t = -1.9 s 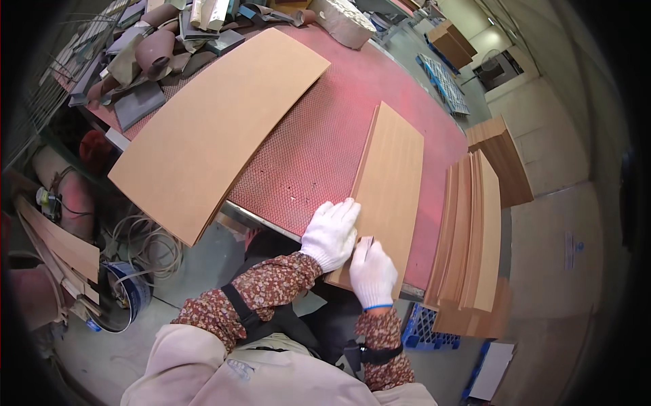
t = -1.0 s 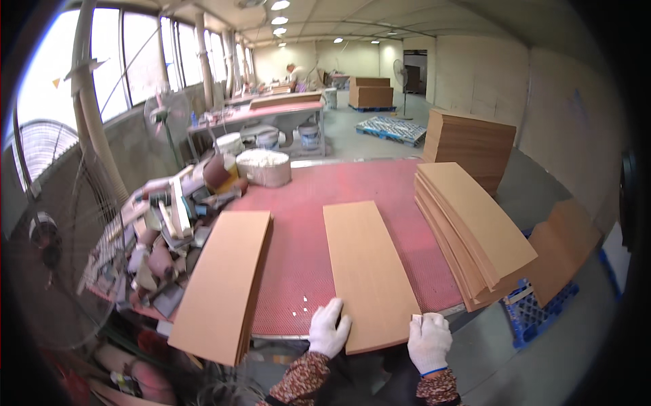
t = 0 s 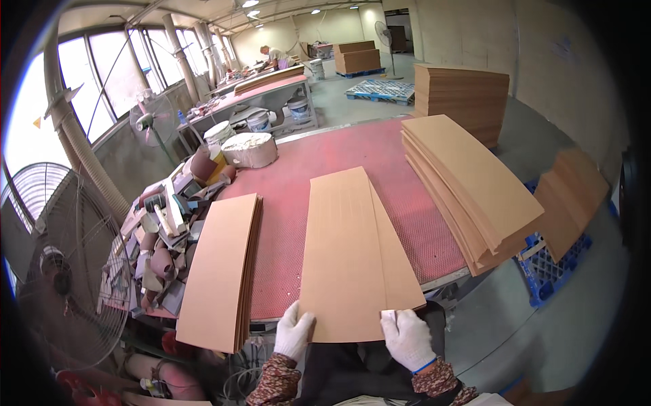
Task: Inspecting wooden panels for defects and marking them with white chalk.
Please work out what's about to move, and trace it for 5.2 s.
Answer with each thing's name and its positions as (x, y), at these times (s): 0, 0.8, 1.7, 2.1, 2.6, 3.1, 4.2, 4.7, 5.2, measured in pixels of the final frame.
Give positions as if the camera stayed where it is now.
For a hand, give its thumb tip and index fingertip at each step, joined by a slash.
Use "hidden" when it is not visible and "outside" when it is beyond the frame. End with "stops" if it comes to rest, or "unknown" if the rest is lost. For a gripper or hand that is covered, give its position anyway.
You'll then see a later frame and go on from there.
light brown wooden panel: (342, 251) (225, 284) (219, 268) (219, 275) stops
small white chalk piece: (388, 316) (279, 337) (239, 334) (302, 311) (381, 272) (379, 280) (388, 286) (391, 291) (394, 288)
left hand: (311, 313)/(308, 299) (201, 336)/(204, 330) (176, 312)/(184, 314) (172, 323)/(163, 323) unknown
right hand: (383, 319)/(391, 320) (275, 343)/(277, 329) (238, 340)/(242, 334) (301, 325)/(300, 311) (377, 271)/(382, 272) (383, 279)/(385, 277) (388, 288)/(390, 282) stops

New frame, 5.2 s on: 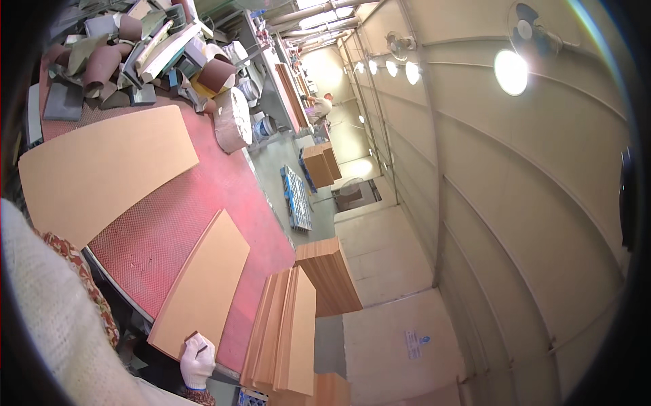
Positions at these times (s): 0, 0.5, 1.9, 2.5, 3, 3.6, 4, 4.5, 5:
small white chalk piece: (192, 338) (193, 335) hidden (188, 332) (191, 329) (193, 334) (213, 370) (203, 372) (200, 371)
right hand: (187, 332)/(190, 331) (225, 358)/(228, 356) (180, 322)/(184, 318) (186, 333)/(189, 332) (185, 332)/(190, 330) (191, 339)/(195, 336) (212, 369)/(209, 367) (206, 373)/(205, 374) (200, 372)/(200, 377)

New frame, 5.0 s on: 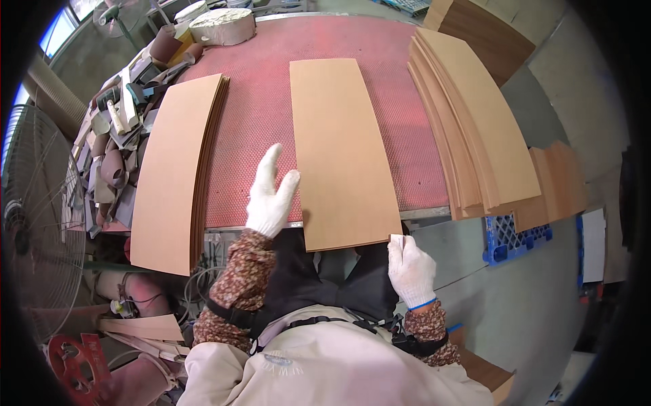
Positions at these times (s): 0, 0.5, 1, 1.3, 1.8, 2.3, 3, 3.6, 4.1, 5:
small white chalk piece: (396, 240) (396, 243) (393, 213) (380, 143) (360, 74) (365, 58) (375, 119) (400, 227) (388, 243) (355, 105)
left hand: (295, 174)/(276, 146) (314, 181)/(299, 156) (315, 188)/(303, 162) (319, 192)/(306, 165) (320, 201)/(312, 174) (323, 206)/(316, 179) (321, 188)/(311, 165) (318, 180)/(308, 159) (319, 179)/(309, 158) (318, 191)/(310, 168)
right hand: (393, 241)/(400, 247) (393, 245)/(399, 249) (387, 214)/(397, 222) (375, 146)/(386, 155) (357, 78)/(364, 81) (361, 64)/(365, 65) (372, 117)/(380, 126) (395, 231)/(402, 234) (382, 246)/(391, 251) (355, 112)/(361, 115)

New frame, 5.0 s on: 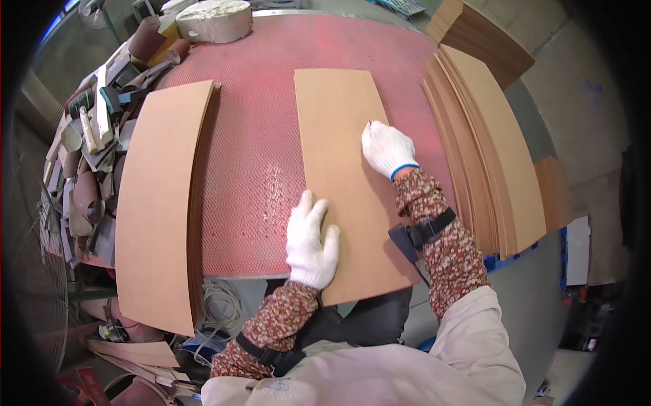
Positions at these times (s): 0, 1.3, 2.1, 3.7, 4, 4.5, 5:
small white chalk piece: (368, 127) (371, 113) (405, 273) (353, 83) (346, 64) (357, 74) (377, 172)
left hand: (329, 230)/(320, 203) (339, 227)/(329, 203) (335, 215)/(327, 194) (342, 238)/(333, 211) (341, 244)/(335, 218) (346, 234)/(336, 209) (342, 218)/(333, 197)
right hand: (369, 135)/(373, 138) (367, 111)/(376, 119) (400, 274)/(407, 276) (350, 83)/(357, 90) (345, 66)/(350, 70) (353, 79)/(361, 83) (371, 172)/(384, 179)

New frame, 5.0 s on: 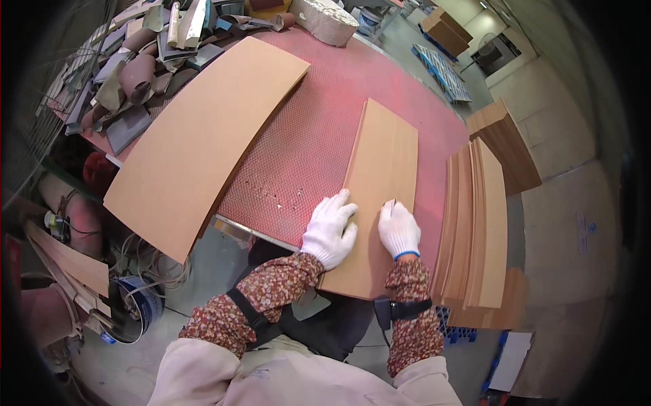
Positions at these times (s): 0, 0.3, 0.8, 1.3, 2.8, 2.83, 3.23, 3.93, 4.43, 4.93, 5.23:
small white chalk piece: (390, 205) (382, 258) (360, 295) (358, 289) (391, 107) (392, 107) (389, 140) (365, 273) (346, 293) (346, 275) (363, 210)
left hand: (351, 226)/(352, 206) (352, 222)/(353, 204) (349, 221)/(352, 204) (350, 224)/(351, 206) (347, 248)/(353, 224) (348, 247)/(354, 224) (352, 237)/(354, 217) (351, 220)/(354, 206) (344, 223)/(347, 203) (341, 227)/(345, 205) (340, 232)/(345, 207)
right hand: (387, 202)/(391, 213) (378, 259)/(382, 268) (355, 296)/(359, 302) (355, 289)/(359, 299) (389, 112)/(390, 116) (390, 113)/(391, 117) (387, 140)/(389, 149) (359, 275)/(364, 284) (340, 294)/(345, 299) (342, 276)/(347, 289) (360, 209)/(363, 222)

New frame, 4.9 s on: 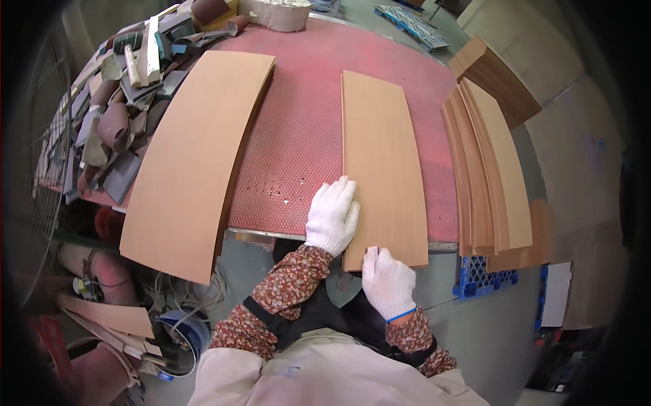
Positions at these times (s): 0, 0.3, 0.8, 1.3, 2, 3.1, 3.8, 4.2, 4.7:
light brown wooden panel: (382, 162) (382, 162) (382, 162) (382, 162) (382, 162) (382, 162) (378, 170) (366, 170) (375, 174)
small white chalk piece: (371, 251) (371, 182) (364, 98) (362, 71) (359, 97) (364, 265) (408, 250) (392, 262) (404, 262)
left hand: (354, 205)/(351, 182) (354, 210)/(351, 185) (352, 218)/(352, 191) (352, 226)/(352, 197) (348, 215)/(350, 192) (343, 199)/(343, 180) (329, 244)/(323, 214) (298, 227)/(297, 210) (323, 245)/(317, 225)
right hand: (367, 253)/(376, 264) (367, 182)/(374, 194) (361, 101)/(365, 106) (357, 77)/(359, 79) (356, 103)/(359, 106) (361, 268)/(368, 278) (406, 253)/(410, 257) (389, 266)/(388, 261) (401, 265)/(401, 265)

